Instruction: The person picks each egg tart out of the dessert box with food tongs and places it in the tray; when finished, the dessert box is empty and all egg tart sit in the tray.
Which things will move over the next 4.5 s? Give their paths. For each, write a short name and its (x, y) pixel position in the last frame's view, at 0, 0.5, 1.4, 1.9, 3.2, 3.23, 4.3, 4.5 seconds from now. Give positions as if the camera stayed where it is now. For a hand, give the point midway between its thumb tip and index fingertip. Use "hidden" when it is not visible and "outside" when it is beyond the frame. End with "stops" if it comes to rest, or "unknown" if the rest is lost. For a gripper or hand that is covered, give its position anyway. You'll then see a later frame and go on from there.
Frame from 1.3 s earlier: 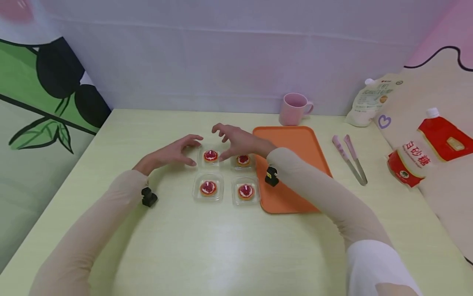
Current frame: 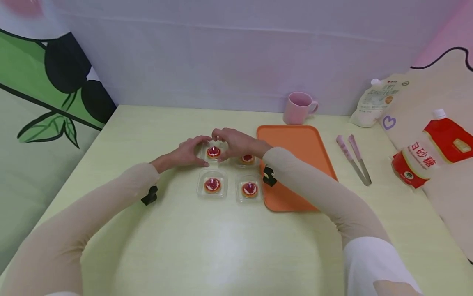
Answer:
clear plastic dessert box lid: (214, 151) (214, 151) (215, 150) (214, 147) (225, 134) (225, 134) (218, 121) (218, 121)
left hand: (204, 151) (205, 150) (206, 150) (205, 149) (205, 150) (204, 150) (199, 116) (204, 116)
right hand: (210, 151) (207, 151) (206, 150) (206, 149) (218, 135) (218, 135) (219, 112) (219, 110)

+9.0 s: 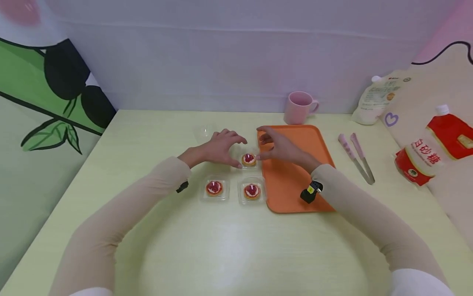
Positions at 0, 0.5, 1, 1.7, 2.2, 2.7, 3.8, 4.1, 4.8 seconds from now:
clear plastic dessert box lid: (249, 159) (249, 159) (249, 159) (248, 157) (248, 157) (248, 155) (249, 154) (250, 153) (268, 145)
right hand: (250, 143) (247, 153) (247, 155) (246, 158) (245, 158) (245, 158) (245, 154) (245, 153) (262, 146)

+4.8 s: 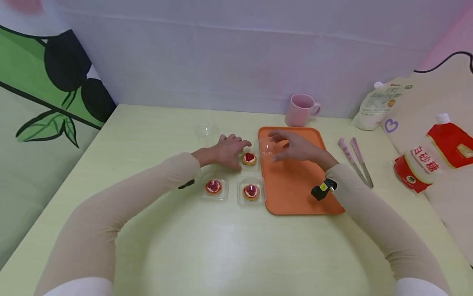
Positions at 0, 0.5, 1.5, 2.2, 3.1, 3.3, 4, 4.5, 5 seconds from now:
clear plastic dessert box lid: (269, 146) (269, 143) (256, 131) (251, 124) (245, 116) (245, 118) (246, 127) stops
left hand: (240, 157) (241, 157) (246, 117) (239, 109) (230, 111) (231, 114) (231, 123) (232, 126) (232, 127)
right hand: (263, 147) (264, 143) (257, 122) (253, 115) (247, 112) (246, 115) (245, 121) (245, 125) (244, 125)

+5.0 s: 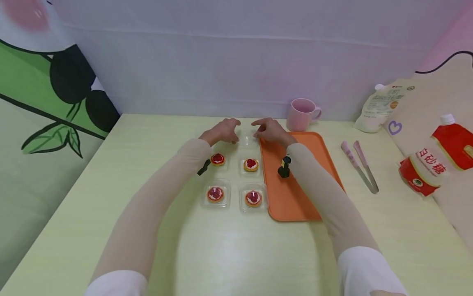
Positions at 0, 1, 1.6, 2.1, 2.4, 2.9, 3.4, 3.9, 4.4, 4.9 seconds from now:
left hand: (233, 133) (228, 128) (220, 140) (204, 167) (201, 178) (204, 189) (205, 193) (208, 191) stops
right hand: (246, 130) (245, 128) (247, 121) (234, 140) (221, 159) (213, 185) (211, 189) (213, 188) (211, 188) (208, 192)

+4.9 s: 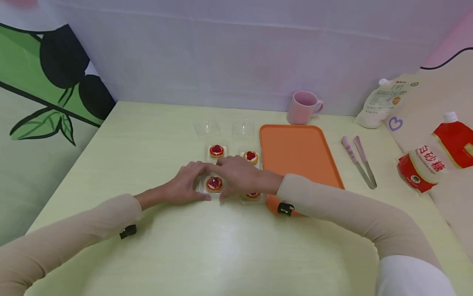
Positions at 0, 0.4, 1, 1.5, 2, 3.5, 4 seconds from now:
clear plastic dessert box lid: (214, 183) (214, 183) (214, 182) (215, 179) (226, 166) (218, 145) (216, 143)
left hand: (207, 184) (207, 183) (207, 183) (208, 181) (209, 182) (195, 142) (200, 136)
right hand: (206, 185) (207, 186) (205, 181) (208, 181) (223, 169) (220, 137) (217, 133)

